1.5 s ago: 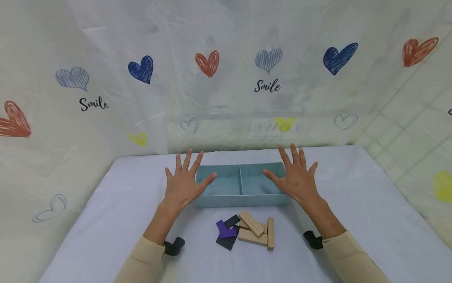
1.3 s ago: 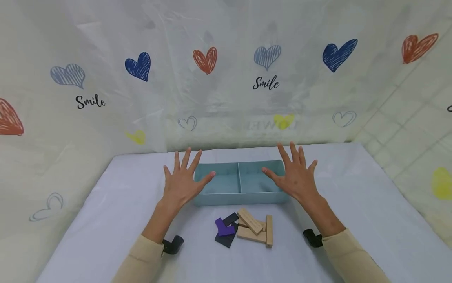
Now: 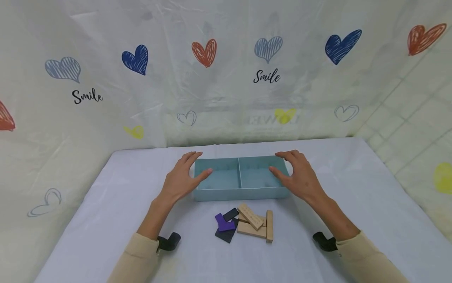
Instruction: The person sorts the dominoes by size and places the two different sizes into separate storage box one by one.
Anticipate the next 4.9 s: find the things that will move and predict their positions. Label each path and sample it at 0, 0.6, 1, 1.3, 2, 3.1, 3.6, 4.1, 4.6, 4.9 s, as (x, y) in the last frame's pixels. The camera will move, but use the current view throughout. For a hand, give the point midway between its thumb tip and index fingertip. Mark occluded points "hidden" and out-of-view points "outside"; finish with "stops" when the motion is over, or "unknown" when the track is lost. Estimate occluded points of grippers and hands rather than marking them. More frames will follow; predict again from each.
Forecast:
right hand: (279, 163) (278, 169) (277, 173) (276, 177) (273, 187) (270, 213) (272, 221) (271, 223) (273, 226) (273, 227)

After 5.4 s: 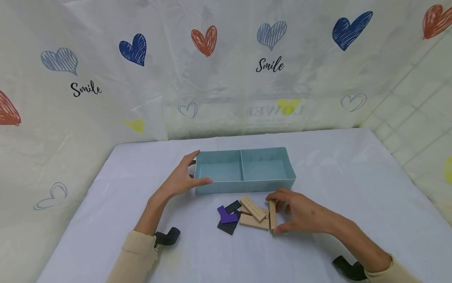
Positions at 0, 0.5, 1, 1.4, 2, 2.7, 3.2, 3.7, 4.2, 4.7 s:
wooden domino block: (273, 215) (269, 210) (270, 196) (273, 181) (276, 173) (281, 166) (283, 164) (283, 165) (282, 170) (282, 170)
right hand: (275, 217) (273, 210) (274, 196) (280, 181) (285, 174) (288, 166) (289, 164) (289, 165) (290, 162) (286, 164)

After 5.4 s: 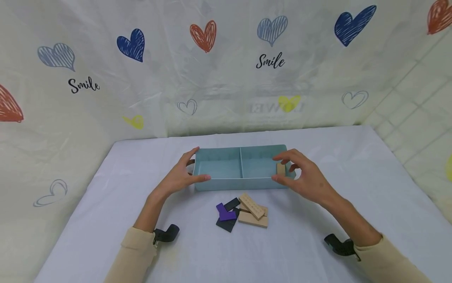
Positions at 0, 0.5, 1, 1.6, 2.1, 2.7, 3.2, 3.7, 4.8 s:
right hand: (280, 170) (274, 176) (270, 182) (264, 189) (261, 195) (258, 200) (256, 205) (255, 211) (254, 211)

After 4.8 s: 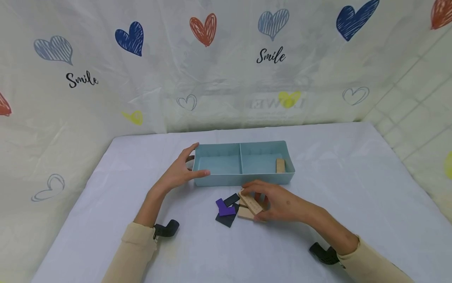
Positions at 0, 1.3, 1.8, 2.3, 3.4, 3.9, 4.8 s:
wooden domino block: (251, 203) (250, 192) (251, 188) (254, 181) (262, 170) (267, 165) (274, 159)
right hand: (253, 207) (253, 198) (253, 194) (257, 188) (264, 177) (270, 170) (277, 163)

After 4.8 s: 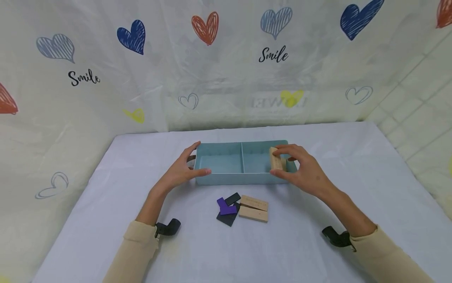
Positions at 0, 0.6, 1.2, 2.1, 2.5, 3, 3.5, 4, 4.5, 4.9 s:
wooden domino block: (275, 160) (280, 156) (282, 155) (264, 162) stops
right hand: (279, 164) (283, 160) (286, 159) (284, 158) (281, 164) (278, 168) (275, 174) (272, 179) (268, 187) (266, 191)

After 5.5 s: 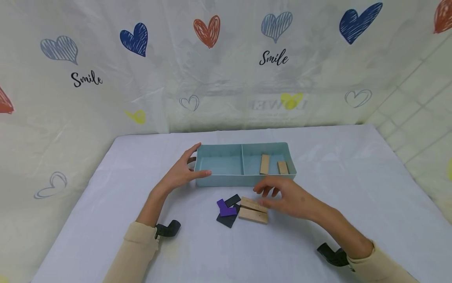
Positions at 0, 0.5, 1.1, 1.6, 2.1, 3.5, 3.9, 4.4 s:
right hand: (263, 199) (261, 208) (262, 214) (259, 212) (257, 213) (261, 212) (261, 207) (258, 201)

